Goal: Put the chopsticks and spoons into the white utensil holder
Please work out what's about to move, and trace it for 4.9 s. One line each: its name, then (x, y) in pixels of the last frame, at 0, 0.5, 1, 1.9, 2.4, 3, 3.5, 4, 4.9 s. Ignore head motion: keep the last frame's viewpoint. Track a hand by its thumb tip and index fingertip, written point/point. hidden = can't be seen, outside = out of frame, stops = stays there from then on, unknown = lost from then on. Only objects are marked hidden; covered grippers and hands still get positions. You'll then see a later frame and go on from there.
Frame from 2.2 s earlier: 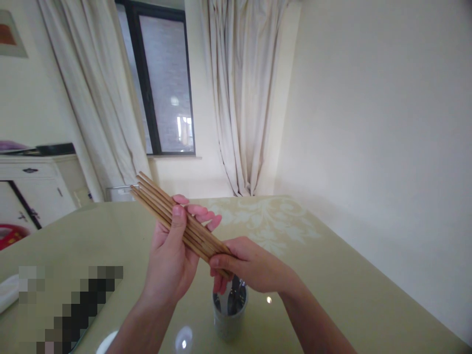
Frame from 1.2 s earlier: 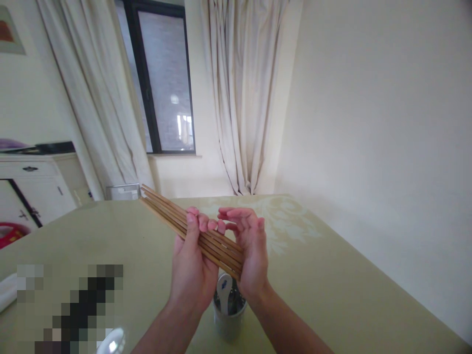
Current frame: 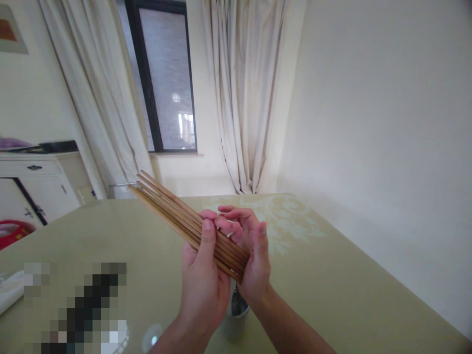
bundle of wooden chopsticks: (192, 228) (190, 230) (197, 227) (192, 251) stops
left hand: (213, 216)/(211, 216) (207, 220)/(209, 216) (201, 233)/(205, 235) (192, 259)/(191, 247) (194, 253)/(194, 247) (188, 245)/(189, 249) stops
right hand: (262, 219)/(228, 220) (271, 218)/(232, 219) (249, 200)/(240, 203) (230, 256)/(230, 246) (238, 252)/(235, 252) stops

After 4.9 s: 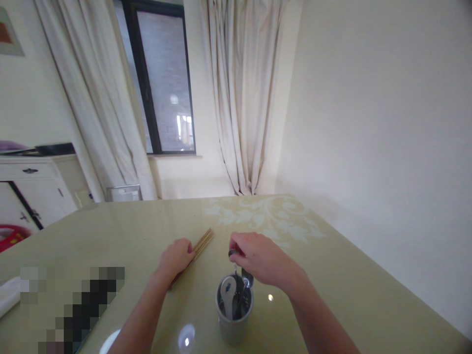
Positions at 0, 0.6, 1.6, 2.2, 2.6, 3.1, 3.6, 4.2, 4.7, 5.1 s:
bundle of wooden chopsticks: (193, 253) (195, 252) hidden (197, 262) stops
small metal spoon: (236, 269) (237, 271) (232, 234) (193, 242) (189, 247) (195, 249) stops
large metal spoon: (246, 286) (246, 286) (246, 286) (246, 286) (246, 286) (246, 283) (235, 250) (224, 234) (220, 237) (190, 240)
left hand: (188, 252)/(189, 254) (194, 257)/(192, 251) (227, 229)/(230, 224) (191, 243)/(194, 244) (186, 245)/(189, 246) (186, 247)/(189, 247) (188, 248)/(193, 248) (193, 243)/(197, 244) (224, 232)/(228, 234) (192, 240)/(196, 241)
right hand: (234, 257)/(234, 256) (236, 253)/(235, 258) (250, 214)/(246, 216) (239, 256)/(242, 241) (242, 274)/(241, 257) (252, 261)/(246, 259) (254, 231)/(251, 237) (248, 223)/(245, 226) (237, 226)/(233, 225) (227, 270)/(232, 254)

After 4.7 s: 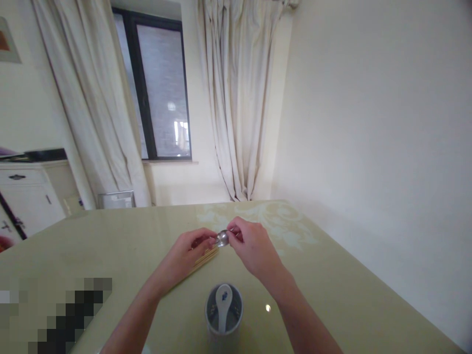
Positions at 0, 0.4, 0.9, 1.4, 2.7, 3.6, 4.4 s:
large metal spoon: (212, 244) (182, 248) (181, 256) (185, 257) hidden (184, 259) (184, 259)
white ceramic spoon: (223, 305) (223, 305) (222, 305) (224, 303) (215, 229) (179, 249) (180, 253)
left hand: (216, 239)/(221, 241) (185, 248)/(189, 249) (180, 257)/(184, 256) (183, 254)/(187, 255) (210, 232)/(214, 234) (175, 251)/(176, 255) (172, 257)/(176, 255)
right hand: (229, 233)/(226, 232) (219, 278)/(224, 262) (223, 301)/(223, 281) (231, 282)/(223, 285) (232, 228)/(231, 220) (263, 257)/(253, 274) (262, 258)/(252, 274)

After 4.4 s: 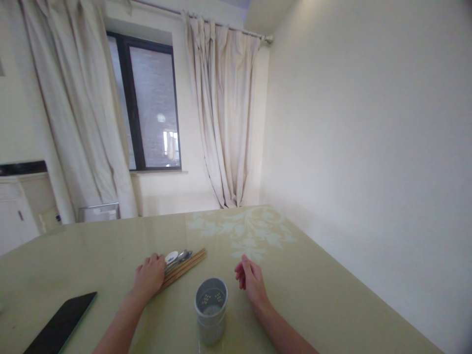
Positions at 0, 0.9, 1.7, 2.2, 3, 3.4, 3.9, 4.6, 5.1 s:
left hand: (161, 264)/(164, 263) (170, 289)/(174, 283) (157, 283)/(161, 278) (165, 284)/(168, 283) (173, 286)/(176, 288) (174, 287)/(175, 290) (174, 286)/(175, 290) (174, 286)/(176, 291) (176, 277)/(177, 282)
right hand: (244, 255)/(236, 272) (235, 262)/(232, 280) (233, 264)/(231, 282) (233, 265)/(231, 283) (232, 265)/(231, 283) (232, 265)/(231, 282) (232, 266)/(231, 284) (231, 266)/(230, 284) (237, 258)/(233, 274)

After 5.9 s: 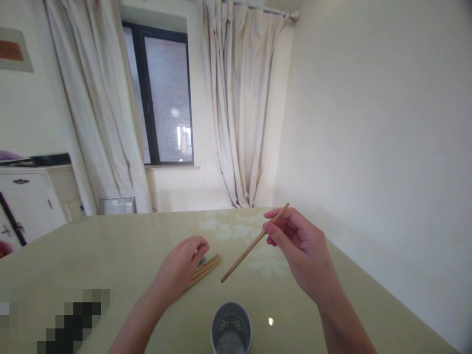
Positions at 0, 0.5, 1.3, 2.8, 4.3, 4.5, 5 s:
wooden chopstick: (255, 243) (232, 297) (232, 306) stops
wooden chopstick: hidden hidden (203, 254) (241, 270) (237, 280) (241, 280) (239, 305)
wooden chopstick: hidden hidden hidden hidden hidden (196, 277) (202, 247)
left hand: (207, 250)/(208, 258) (193, 279)/(196, 277) (208, 252)/(206, 258) (191, 280)/(195, 276) (191, 290)/(195, 286) (194, 282)/(195, 281) (208, 246)/(205, 249)
right hand: (265, 225)/(265, 223) (227, 256)/(235, 272) (233, 235)/(240, 248) (246, 229)/(244, 235) (242, 238)/(241, 241) (245, 239)/(243, 243) (241, 251)/(248, 272)

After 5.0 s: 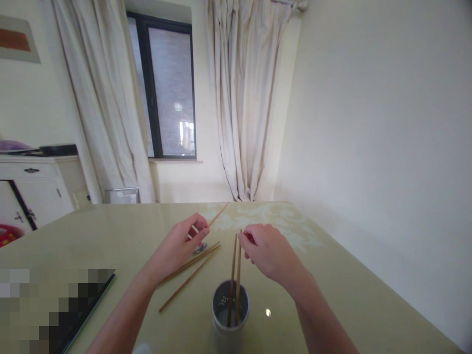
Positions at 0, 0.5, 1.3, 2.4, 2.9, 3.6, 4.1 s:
bundle of wooden chopsticks: (192, 265) (192, 265) (192, 265) (192, 265) (192, 265) (192, 265) (216, 255)
wooden chopstick: (204, 230) (231, 225) (242, 252) (238, 280) stops
wooden chopstick: hidden hidden hidden (212, 231) (238, 236) (243, 256) (239, 270)
left hand: (210, 230)/(207, 233) (230, 231)/(230, 227) (203, 260)/(206, 264) (215, 233)/(213, 233) (234, 237)/(233, 236) (199, 256)/(202, 258) (197, 260)/(200, 262)
right hand: (241, 235)/(247, 253) (239, 217)/(235, 223) (245, 234)/(246, 237) (248, 233)/(250, 248) (248, 218)/(243, 220) (244, 232)/(245, 247) (239, 246)/(243, 264)

